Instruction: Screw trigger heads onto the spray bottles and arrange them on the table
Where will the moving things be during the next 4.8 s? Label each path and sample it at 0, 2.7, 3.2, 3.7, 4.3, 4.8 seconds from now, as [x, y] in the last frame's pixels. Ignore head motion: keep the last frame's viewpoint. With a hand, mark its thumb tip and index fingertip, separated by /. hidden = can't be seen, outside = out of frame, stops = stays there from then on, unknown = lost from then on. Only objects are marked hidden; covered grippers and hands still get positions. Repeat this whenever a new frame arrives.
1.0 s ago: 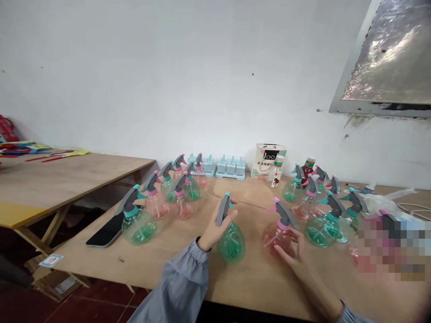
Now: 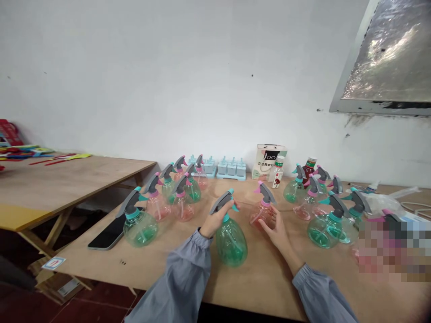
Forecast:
green spray bottle with teal collar: [230, 237] [171, 225] stops
pink spray bottle: [263, 212] [235, 228] [232, 232] [230, 231] [220, 221] [221, 187]
green spray bottle with teal collar: [326, 227] [326, 227] [320, 223] [284, 222] [269, 224] [269, 225]
left hand: [235, 199]/[236, 205] [232, 198]/[230, 202] [228, 200]/[228, 203] [226, 199]/[225, 204] [227, 201]/[220, 189] [225, 193]/[217, 185]
right hand: [260, 220]/[268, 206] [336, 220]/[353, 212] [314, 214]/[330, 215] [281, 216]/[290, 212] [265, 222]/[274, 217] [263, 223]/[272, 216]

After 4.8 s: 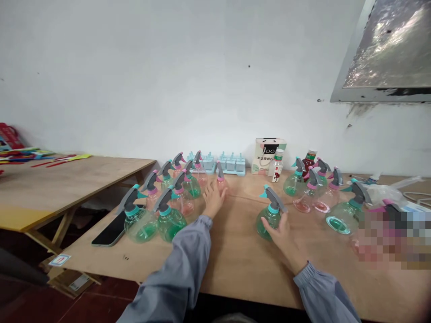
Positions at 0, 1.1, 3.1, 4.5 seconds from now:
pink spray bottle: [220, 182] [216, 160] stops
green spray bottle with teal collar: [269, 219] [238, 223] [215, 186] [215, 172]
pink spray bottle: [306, 197] [309, 196] [281, 205] [233, 227]
left hand: [225, 189]/[217, 181] [235, 196]/[234, 191] [223, 174]/[216, 170] [234, 198]/[234, 204]
right hand: [263, 218]/[273, 210] [306, 195]/[322, 187] [271, 211]/[288, 200] [289, 175]/[301, 174]

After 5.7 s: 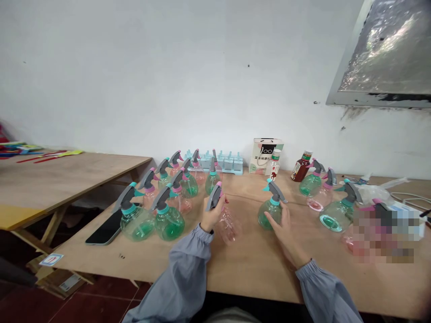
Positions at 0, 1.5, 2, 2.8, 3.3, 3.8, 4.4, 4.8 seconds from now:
pink spray bottle: [228, 220] [214, 189] stops
green spray bottle with teal collar: [271, 210] [233, 234] [227, 236] [229, 237] [209, 223] [208, 214] stops
pink spray bottle: [362, 236] [362, 236] [353, 236] [289, 232] [267, 228] [265, 231] [239, 232] [239, 245]
left hand: [227, 193]/[226, 202] [233, 199]/[233, 205] [234, 202]/[234, 203] [232, 198]/[234, 204] [222, 201]/[218, 198] [242, 234]/[223, 203] [250, 215]/[247, 190] [244, 200]/[245, 202]

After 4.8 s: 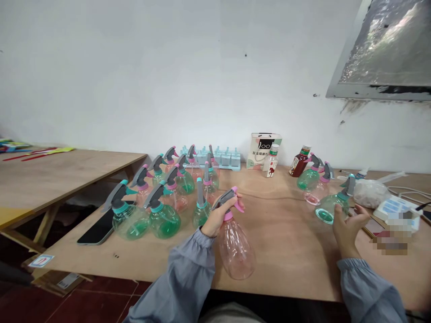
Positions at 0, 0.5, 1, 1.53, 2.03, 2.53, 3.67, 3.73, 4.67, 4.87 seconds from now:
pink spray bottle: [235, 243] [238, 247] [237, 243] [241, 219] [245, 193] [236, 166] stops
green spray bottle with teal collar: [335, 205] [335, 205] [335, 205] [337, 205] [318, 216] [295, 228] [253, 227] [254, 228] [254, 230] [247, 225]
left hand: [241, 196]/[243, 199] [233, 196]/[239, 202] [239, 198]/[243, 206] [256, 204]/[244, 186] [249, 200]/[239, 188] [243, 167]/[234, 164] [249, 208]/[253, 208] [246, 206]/[249, 208] [247, 208]/[253, 211] [247, 209]/[252, 200]

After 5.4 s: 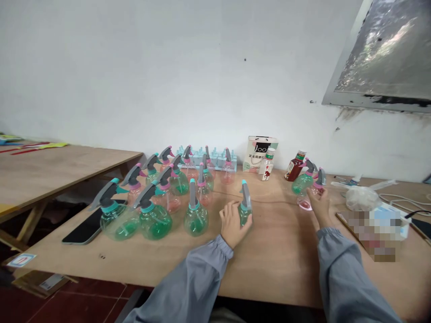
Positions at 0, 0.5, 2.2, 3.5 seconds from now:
green spray bottle with teal collar: [244, 208] [234, 181] [229, 181] [229, 181]
pink spray bottle: hidden hidden [244, 242] [235, 211]
green spray bottle with pink collar: [302, 181] [302, 181] hidden [281, 246]
left hand: [249, 216]/[242, 204] [236, 182]/[228, 174] [247, 198]/[245, 211] [245, 203]/[233, 187]

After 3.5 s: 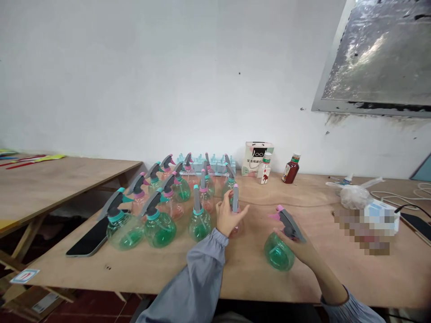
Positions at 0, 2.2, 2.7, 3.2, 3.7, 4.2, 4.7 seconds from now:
green spray bottle with teal collar: [229, 184] [229, 184] [229, 184] [229, 184] [229, 184] [229, 184] [238, 196]
pink spray bottle: [236, 215] [234, 208] [234, 208] [235, 209] [241, 212] [253, 226] [254, 227]
green spray bottle with pink collar: [280, 246] [274, 242] [302, 223] [302, 186] stops
left hand: [244, 207]/[232, 192] [238, 215]/[228, 204] [238, 215]/[228, 204] [241, 217]/[230, 205] [247, 221]/[236, 209] [242, 202]/[228, 192] [244, 207]/[230, 194]
right hand: [274, 228]/[274, 211] [276, 221]/[273, 217] [296, 224]/[308, 220] [299, 185]/[309, 183] [272, 200]/[278, 189] [250, 211]/[254, 198] unknown

